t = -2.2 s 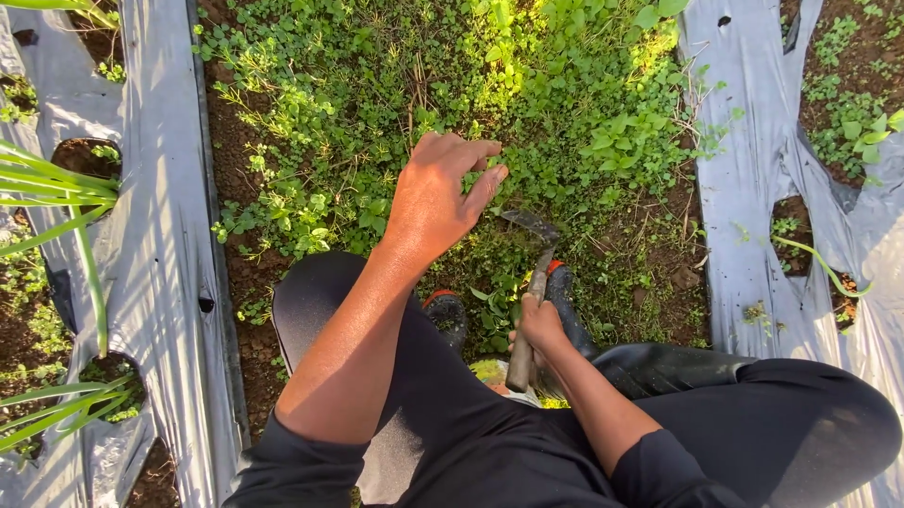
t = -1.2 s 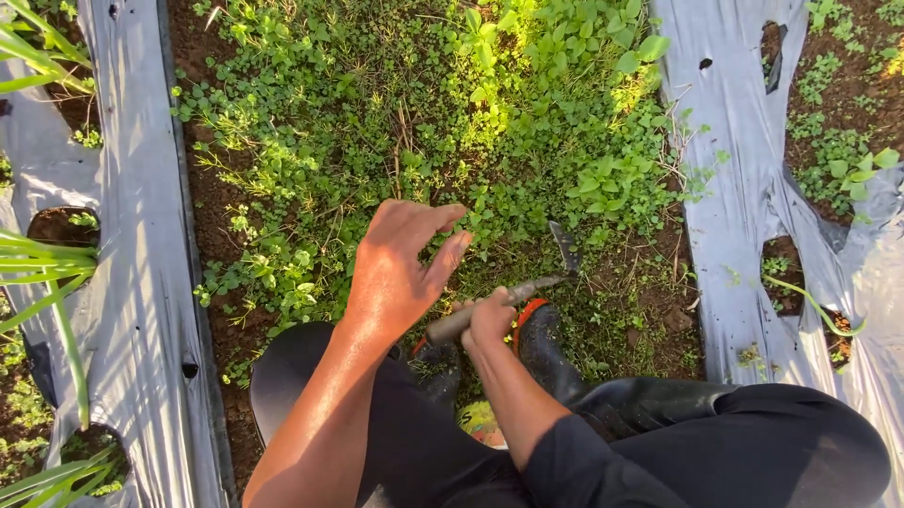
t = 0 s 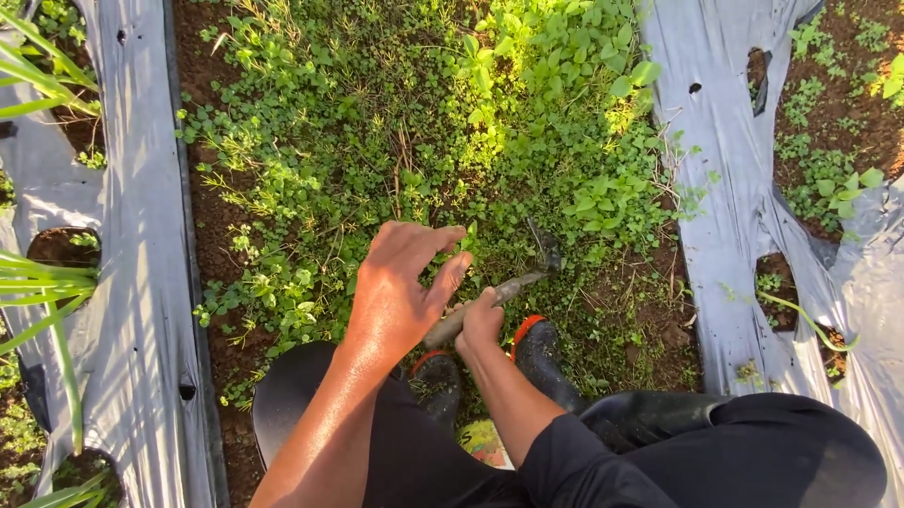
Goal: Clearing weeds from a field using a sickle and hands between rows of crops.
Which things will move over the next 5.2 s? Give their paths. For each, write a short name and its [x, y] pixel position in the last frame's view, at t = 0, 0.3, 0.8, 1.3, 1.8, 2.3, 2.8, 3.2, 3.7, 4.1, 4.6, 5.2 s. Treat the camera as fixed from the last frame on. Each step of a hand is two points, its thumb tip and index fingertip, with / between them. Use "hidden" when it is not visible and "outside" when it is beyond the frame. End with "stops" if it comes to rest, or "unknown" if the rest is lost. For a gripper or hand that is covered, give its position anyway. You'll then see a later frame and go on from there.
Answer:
sickle with wooden handle: [506, 291] [490, 281] [486, 251] [490, 298] [499, 276] [483, 243] [500, 262] [481, 267] [524, 286] [541, 301] [567, 249] [522, 280]
left hand: [464, 252]/[466, 235] [460, 256]/[458, 233] [466, 255]/[468, 233] [496, 229]/[494, 213] [476, 248]/[476, 233] [478, 253]/[473, 243] [479, 249]/[483, 234] [480, 250]/[482, 233] [464, 252]/[464, 237] [450, 251]/[455, 238] [443, 251]/[448, 232] [428, 237]/[431, 217]
right hand: [492, 292]/[490, 308] [481, 276]/[481, 292] [466, 267]/[469, 281] [472, 265]/[476, 276] [466, 270]/[466, 282] [453, 236]/[444, 239] [462, 266]/[462, 268] [462, 285]/[463, 292] [527, 311]/[530, 318] [554, 328]/[564, 325] [562, 277]/[573, 272] [547, 301]/[542, 287]

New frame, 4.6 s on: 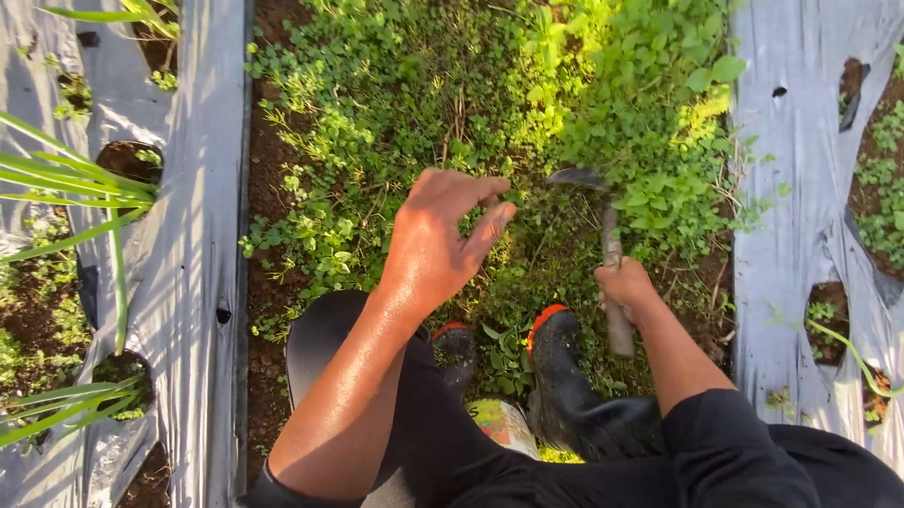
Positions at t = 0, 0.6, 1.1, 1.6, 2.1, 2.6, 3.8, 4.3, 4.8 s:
sickle with wooden handle: [610, 243] [558, 267] [578, 284] [593, 272] [600, 272] [603, 297] [626, 268] [633, 272] [635, 278]
long branched dry twig: [451, 124] [451, 124] [451, 124] [451, 124] [451, 124] [451, 134] [457, 140] [471, 140] [484, 145]
left hand: [502, 205]/[510, 187] [489, 189]/[495, 169] [497, 200]/[495, 173] [478, 196]/[479, 166] [480, 165]/[476, 158] [457, 221]/[451, 198] [449, 200]/[449, 202] [453, 197]/[460, 211] [466, 210]/[472, 225]
right hand: [600, 270]/[612, 268] [580, 291]/[577, 278] [604, 298]/[591, 298] [626, 295]/[611, 295] [628, 316]/[640, 305] [612, 359]/[632, 354] [625, 329]/[648, 323] [628, 327]/[648, 333] [628, 330]/[644, 336]

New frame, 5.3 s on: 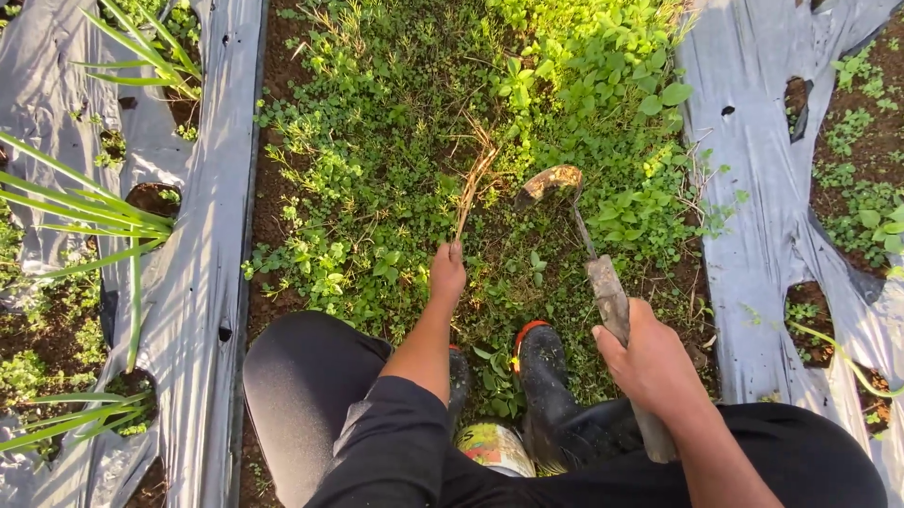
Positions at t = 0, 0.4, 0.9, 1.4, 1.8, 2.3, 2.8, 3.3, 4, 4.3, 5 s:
sickle with wooden handle: [602, 278] [611, 272] [602, 310] [611, 321] [637, 317] [638, 309] [629, 314] [624, 318] [618, 312] [627, 308] [612, 316]
long branched dry twig: [470, 183] [449, 142] [435, 141] [428, 72] [496, 138] [548, 210] [548, 210] [548, 210] [548, 210] [548, 210] [515, 209]
short dry stalk piece: hidden [473, 159] [473, 159] [473, 159] [473, 159] [473, 159] [473, 159] [473, 159] [460, 162] [508, 214] hidden
left hand: [456, 243]/[462, 258] [440, 257]/[448, 268] [435, 280]/[445, 287] [433, 214]/[444, 216] [495, 236]/[490, 214] [467, 254]/[463, 246] [460, 238]/[447, 227] [463, 224]/[451, 210] [459, 214]/[459, 222] [520, 271]/[513, 277] [506, 310]/[504, 294]
right hand: [597, 331]/[617, 339] [601, 325]/[627, 333] [581, 359]/[597, 362] [586, 375]/[598, 359] [609, 378]/[618, 377] [612, 375]/[623, 377] [602, 369]/[621, 369] [595, 371]/[620, 366] [593, 367]/[615, 361] [602, 365]/[614, 365] [592, 361]/[604, 372]

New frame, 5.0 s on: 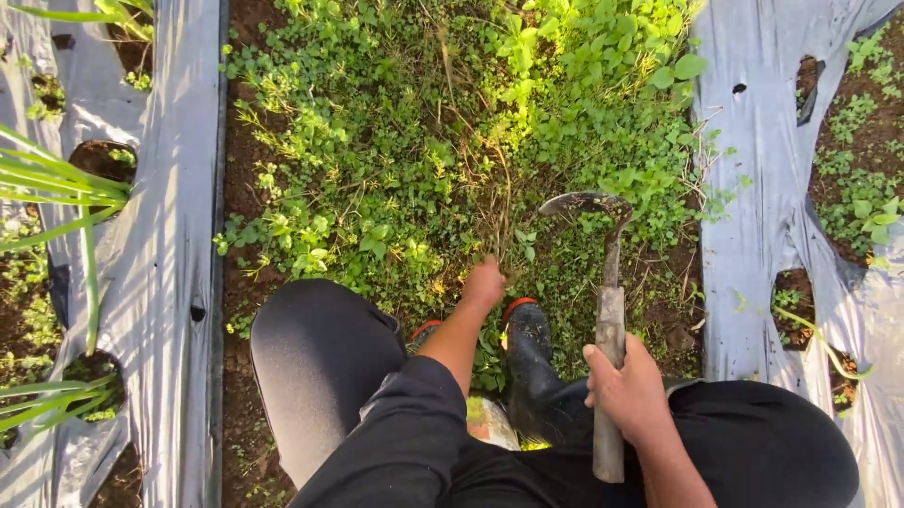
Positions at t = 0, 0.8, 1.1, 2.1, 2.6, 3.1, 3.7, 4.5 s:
sickle with wooden handle: [610, 303] [604, 311] [578, 298] [550, 306] [545, 305] [545, 300] [564, 293] [598, 288]
left hand: [494, 286]/[492, 269] [519, 316]/[510, 314] [500, 314]/[495, 310] [498, 324]/[489, 308] [500, 325]/[491, 302] [507, 308]/[499, 291] [504, 293]/[496, 278] [501, 280]/[495, 273]
right hand: [588, 348]/[598, 358] [582, 354]/[586, 360] [561, 337]/[569, 341] [537, 345]/[548, 352] [532, 342]/[541, 349] [529, 341]/[542, 347] [544, 334]/[555, 337] [579, 330]/[585, 328]

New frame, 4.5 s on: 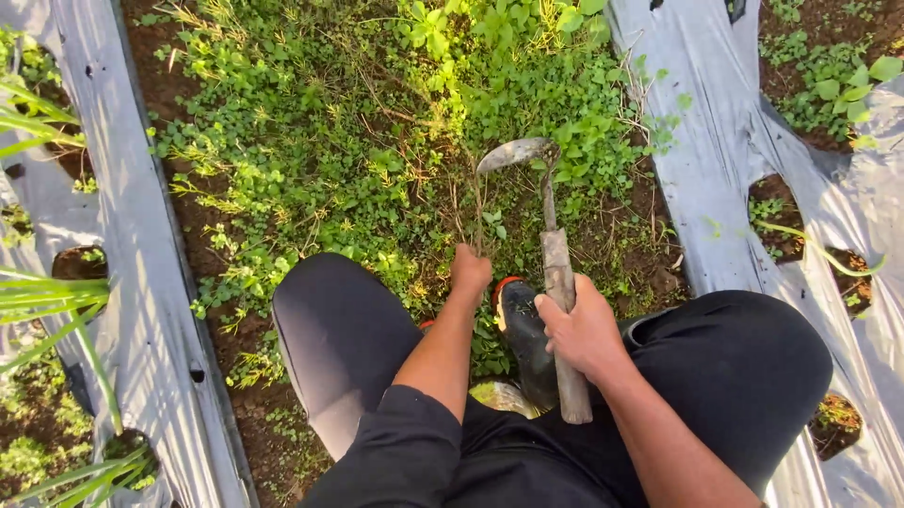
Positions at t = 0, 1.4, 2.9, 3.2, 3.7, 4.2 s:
sickle with wooden handle: [555, 251] [577, 262] [560, 261] [568, 254] [580, 248] [573, 244]
long branched dry twig: [472, 176] [450, 191] [436, 181] [419, 162] [411, 179] [405, 182]
left hand: [483, 261]/[477, 256] [516, 289]/[513, 265] [505, 280]/[507, 277] [494, 278]/[511, 280] [504, 267]/[513, 279] [513, 275]/[514, 277]
right hand: [544, 299]/[553, 294] [536, 311]/[552, 304] [519, 311]/[537, 308] [522, 304]/[535, 298] [524, 303]/[542, 302] [520, 302]/[530, 294]

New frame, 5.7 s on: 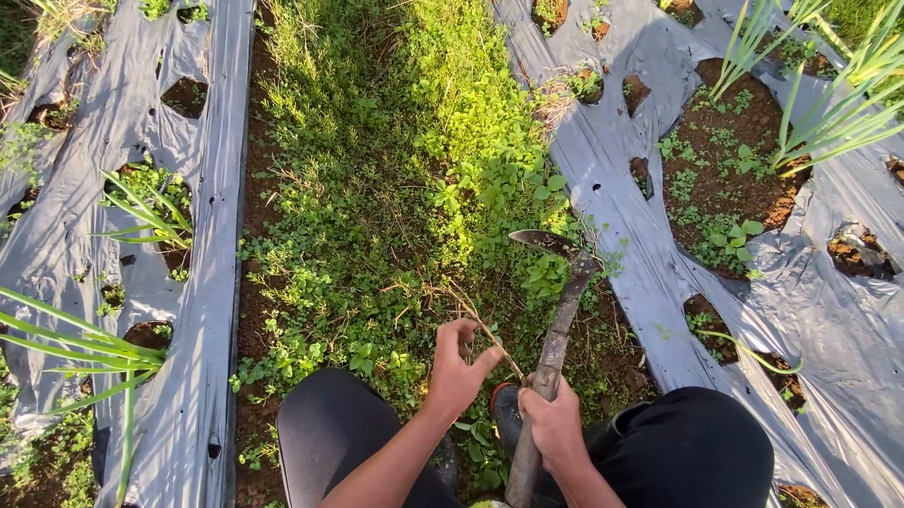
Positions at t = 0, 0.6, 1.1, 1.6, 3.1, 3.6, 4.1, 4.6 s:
sickle with wooden handle: [557, 343] [535, 353] [553, 341] [539, 345] [532, 361] [538, 352] [548, 356] [555, 348]
long branched dry twig: [466, 308] [443, 241] [486, 271] [515, 288] [479, 312] [438, 301] [412, 309] [413, 315]
left hand: [499, 349]/[476, 327] [504, 364]/[500, 360] [505, 396]/[502, 386] [502, 411]/[510, 381] [498, 393]/[495, 392] [506, 383]/[498, 364] [505, 384]/[505, 369] [509, 372]/[509, 362]
right hand: [521, 394]/[527, 386] [515, 411]/[522, 406] [520, 379]/[527, 375] [510, 386]/[516, 382] [515, 401]/[517, 398] [521, 393]/[525, 393] stops

